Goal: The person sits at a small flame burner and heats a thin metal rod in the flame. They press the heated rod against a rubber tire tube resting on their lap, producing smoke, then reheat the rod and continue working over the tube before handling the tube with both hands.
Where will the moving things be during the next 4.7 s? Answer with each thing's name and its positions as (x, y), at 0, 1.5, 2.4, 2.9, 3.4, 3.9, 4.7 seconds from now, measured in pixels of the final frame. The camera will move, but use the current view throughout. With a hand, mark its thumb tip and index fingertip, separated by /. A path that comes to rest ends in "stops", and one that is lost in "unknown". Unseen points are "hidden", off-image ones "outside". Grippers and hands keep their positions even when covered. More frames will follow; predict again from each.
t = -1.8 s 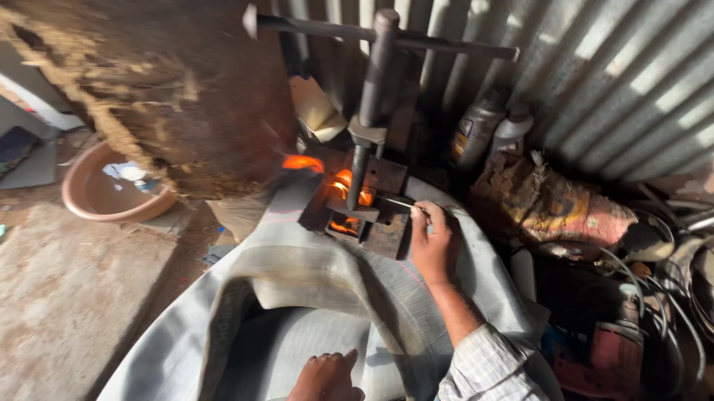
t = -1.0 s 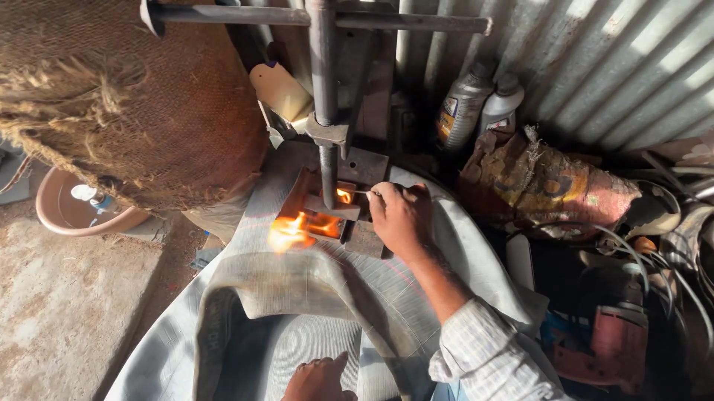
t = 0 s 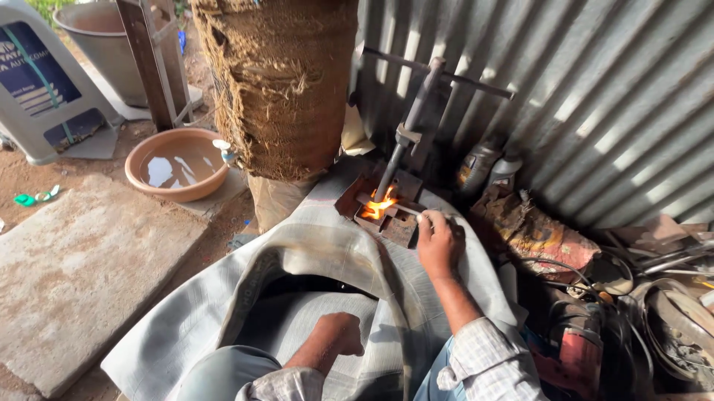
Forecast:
thin metal rod: (409, 211) (388, 234) (388, 230) (382, 227) (389, 228) (386, 236) (387, 230)
right hand: (420, 215)/(426, 215) (390, 239)/(395, 240) (390, 237)/(395, 239) (382, 230)/(387, 231) (391, 233)/(396, 234) (387, 241)/(392, 242) (386, 234)/(393, 233)

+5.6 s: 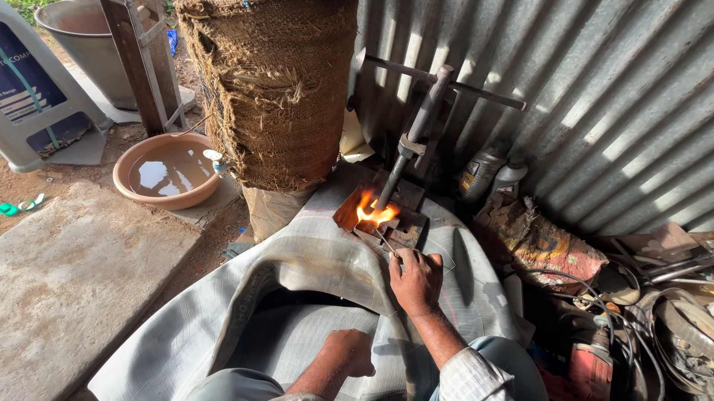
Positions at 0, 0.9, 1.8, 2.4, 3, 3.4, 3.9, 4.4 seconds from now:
thin metal rod: (389, 246) (382, 244) (388, 240) (396, 247) (388, 245) (391, 246) (403, 248) (403, 254)
right hand: (392, 255)/(397, 256) (384, 249)/(389, 251) (397, 249)/(402, 251) (396, 250)/(401, 253) (387, 248)/(393, 248) (393, 251)/(398, 252) (410, 259)/(417, 259) (415, 266)/(422, 270)

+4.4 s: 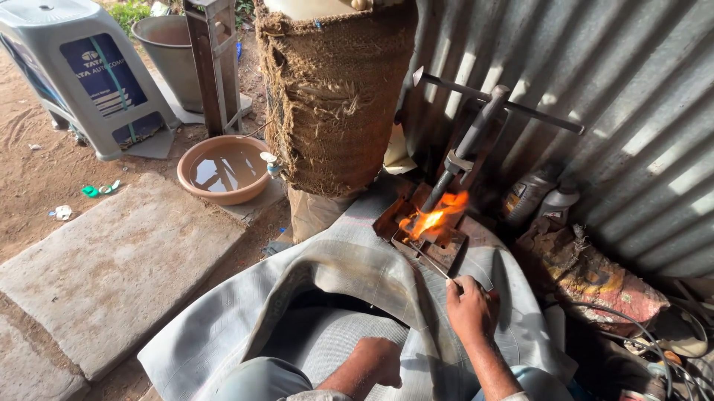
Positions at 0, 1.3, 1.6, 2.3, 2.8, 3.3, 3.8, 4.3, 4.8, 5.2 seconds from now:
thin metal rod: (437, 268) (436, 271) (433, 266) (459, 227) (455, 237) (449, 234) (448, 232) (442, 223) (437, 224) (448, 222)
left hand: (398, 387)/(388, 368) (396, 389)/(388, 367) (396, 388)/(388, 365) outside/(391, 384) (385, 365)/(386, 363) (385, 362)/(386, 360) (393, 376)/(392, 354) (396, 380)/(390, 359) stops
right hand: (448, 282)/(456, 287) (445, 289)/(447, 294) (448, 287)/(449, 293) (472, 242)/(475, 245) (461, 248)/(465, 248) (455, 242)/(460, 242) (454, 234)/(460, 236) (445, 224)/(450, 226) (441, 224)/(446, 226) (454, 229)/(459, 230)

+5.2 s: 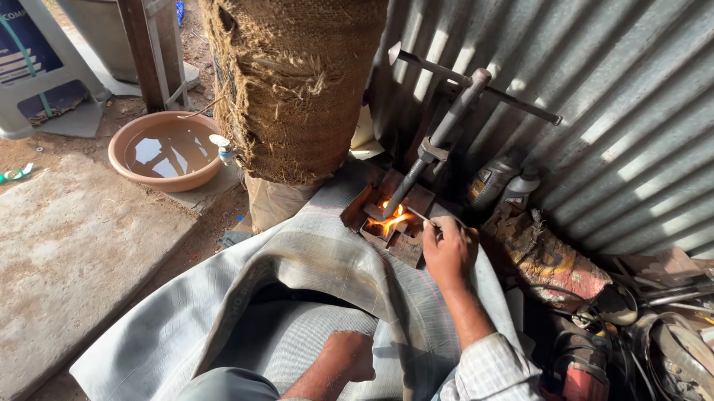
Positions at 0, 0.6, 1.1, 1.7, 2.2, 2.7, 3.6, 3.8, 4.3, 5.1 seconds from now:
thin metal rod: (421, 216) (424, 231) (404, 256) (400, 250) (399, 247) (400, 247) (401, 245) (399, 246) (393, 244) (393, 243)
right hand: (427, 223)/(432, 225) (441, 251)/(447, 247) (411, 266)/(416, 266) (406, 261)/(411, 261) (405, 257)/(410, 257) (406, 256)/(410, 255) (406, 256)/(410, 256) (405, 255)/(409, 256) stops

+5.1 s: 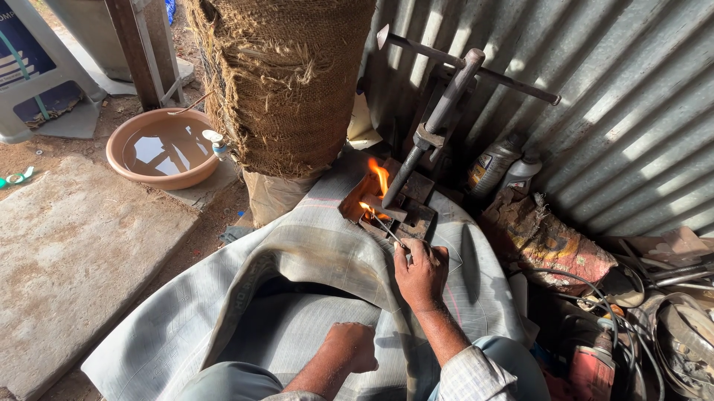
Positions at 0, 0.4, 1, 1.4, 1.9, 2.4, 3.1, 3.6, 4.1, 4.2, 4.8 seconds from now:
thin metal rod: (390, 233) (390, 232) (389, 234) (389, 234) (390, 235) (394, 231) (398, 231) (388, 232) (392, 229) (398, 230) (411, 240)
right hand: (398, 244)/(402, 243) (398, 244)/(403, 243) (395, 245)/(401, 244) (395, 245)/(400, 243) (396, 244)/(401, 241) (397, 238)/(402, 236) (400, 237)/(405, 236) (397, 238)/(401, 239) (398, 236)/(403, 237) (403, 237)/(408, 238) (428, 252)/(434, 251)

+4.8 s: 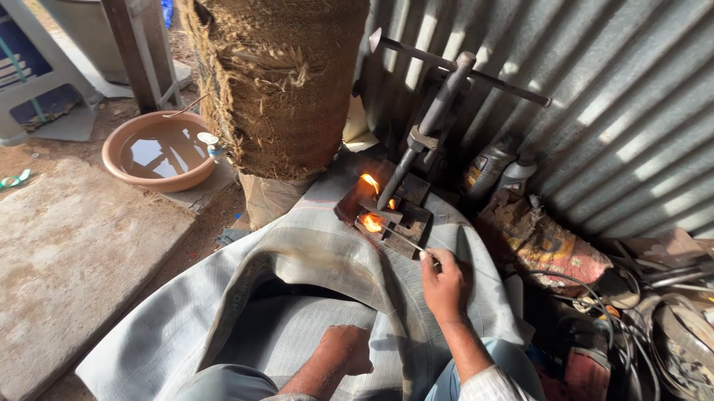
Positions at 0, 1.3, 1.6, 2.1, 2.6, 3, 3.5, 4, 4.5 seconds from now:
thin metal rod: (407, 241) (438, 203) (445, 208) (444, 213) (444, 224) (444, 226) (450, 220) (446, 225) (440, 241)
left hand: (367, 368)/(360, 342) (360, 366)/(354, 339) (356, 367)/(349, 344) (368, 353)/(361, 340) (367, 361)/(360, 347) (366, 364)/(360, 349) (366, 366)/(361, 351) (365, 367)/(357, 354) (358, 374)/(352, 352)
right hand: (423, 252)/(429, 251) (462, 217)/(461, 219) (464, 217)/(463, 222) (473, 234)/(470, 236) (471, 244)/(464, 249) (471, 245)/(463, 250) (474, 244)/(466, 249) (471, 246)/(462, 250) (460, 255)/(457, 257)

